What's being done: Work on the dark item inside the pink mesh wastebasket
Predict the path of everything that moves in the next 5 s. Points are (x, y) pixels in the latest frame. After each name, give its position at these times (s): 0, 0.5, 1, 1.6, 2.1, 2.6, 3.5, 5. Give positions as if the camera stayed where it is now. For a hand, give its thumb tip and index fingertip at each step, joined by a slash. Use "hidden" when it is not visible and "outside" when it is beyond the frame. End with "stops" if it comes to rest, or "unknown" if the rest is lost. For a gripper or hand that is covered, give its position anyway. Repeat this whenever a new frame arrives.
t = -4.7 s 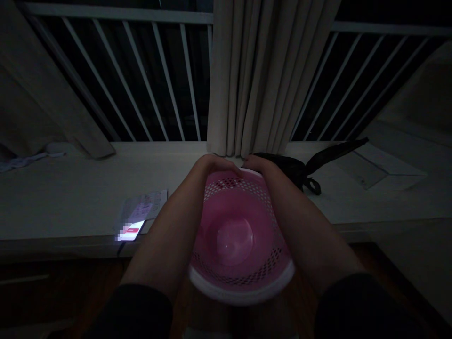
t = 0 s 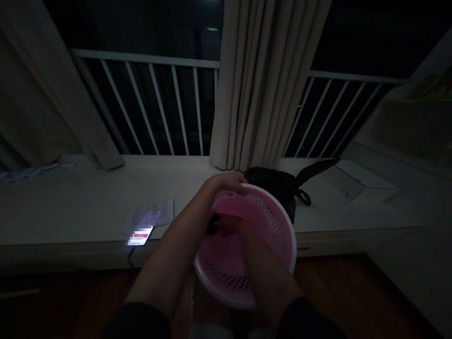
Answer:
pink mesh wastebasket: (244, 245) (250, 240) (249, 228) (253, 229) (251, 222) (252, 219) (252, 222) (242, 219)
left hand: (243, 195)/(247, 196) (250, 193)/(254, 192) (246, 190)/(249, 187) (256, 195)/(261, 191) (251, 191)/(257, 192) (253, 192)/(259, 193) (251, 197)/(262, 195) (238, 204)/(253, 196)

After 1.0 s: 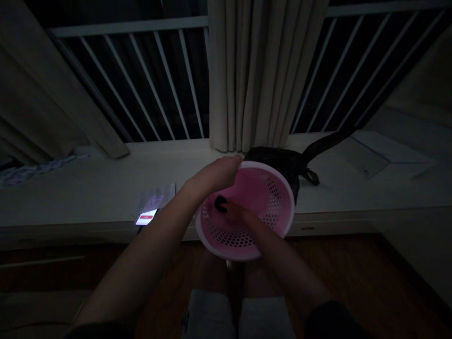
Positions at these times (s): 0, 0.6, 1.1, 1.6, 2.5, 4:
pink mesh wastebasket: (244, 210) (248, 211) (247, 204) (248, 201) (248, 204) (238, 201)
left hand: (236, 172)/(240, 169) (246, 177)/(254, 172) (242, 172)/(250, 173) (243, 174)/(252, 174) (242, 179)/(256, 177) (228, 187)/(246, 178)

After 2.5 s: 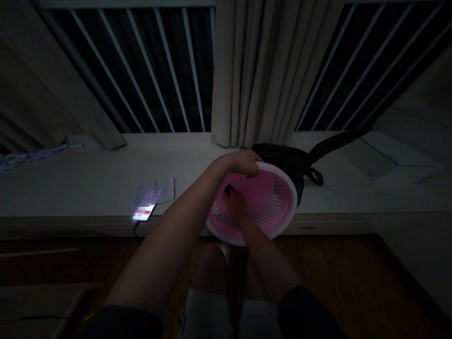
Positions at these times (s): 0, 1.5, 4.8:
pink mesh wastebasket: (251, 202) (241, 199) (195, 200)
small dark cloth: (229, 191) (227, 198) (206, 202)
left hand: (248, 176)/(262, 174) (233, 185)/(252, 175) (186, 284)/(191, 279)
right hand: (226, 194)/(228, 195) (226, 205)/(227, 201) (251, 270)/(257, 249)

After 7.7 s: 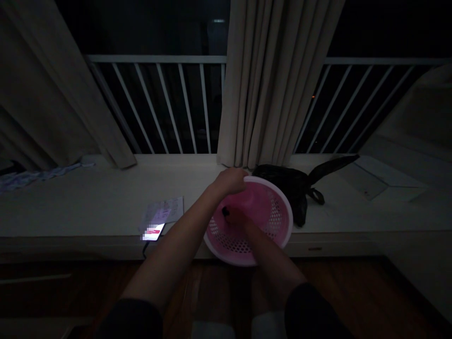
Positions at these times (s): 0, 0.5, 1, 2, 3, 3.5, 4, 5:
pink mesh wastebasket: (248, 220) (254, 224) (252, 225) (249, 211) (245, 207) (249, 208) stops
small dark cloth: (226, 212) hidden hidden hidden hidden hidden (229, 226) (231, 227)
left hand: (244, 184)/(247, 183) (253, 189)/(257, 188) (248, 190)/(255, 189) (247, 178)/(254, 176) (237, 176)/(241, 172) (245, 173)/(244, 172) (252, 175)/(248, 171) (248, 174)/(244, 173)

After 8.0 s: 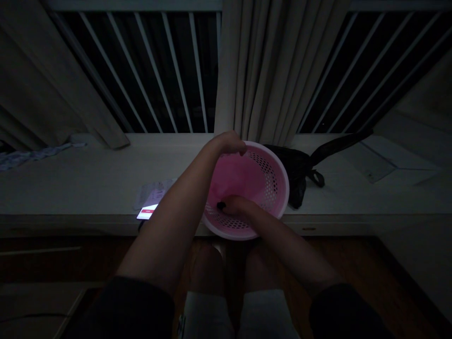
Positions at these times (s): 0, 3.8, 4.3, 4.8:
small dark cloth: (222, 205) (237, 204) (236, 202) (235, 200)
left hand: (242, 155)/(239, 152) (232, 149)/(228, 149) (229, 149)/(226, 149) (227, 149)/(224, 150)
right hand: (221, 211)/(221, 209) (229, 206)/(233, 204) unknown

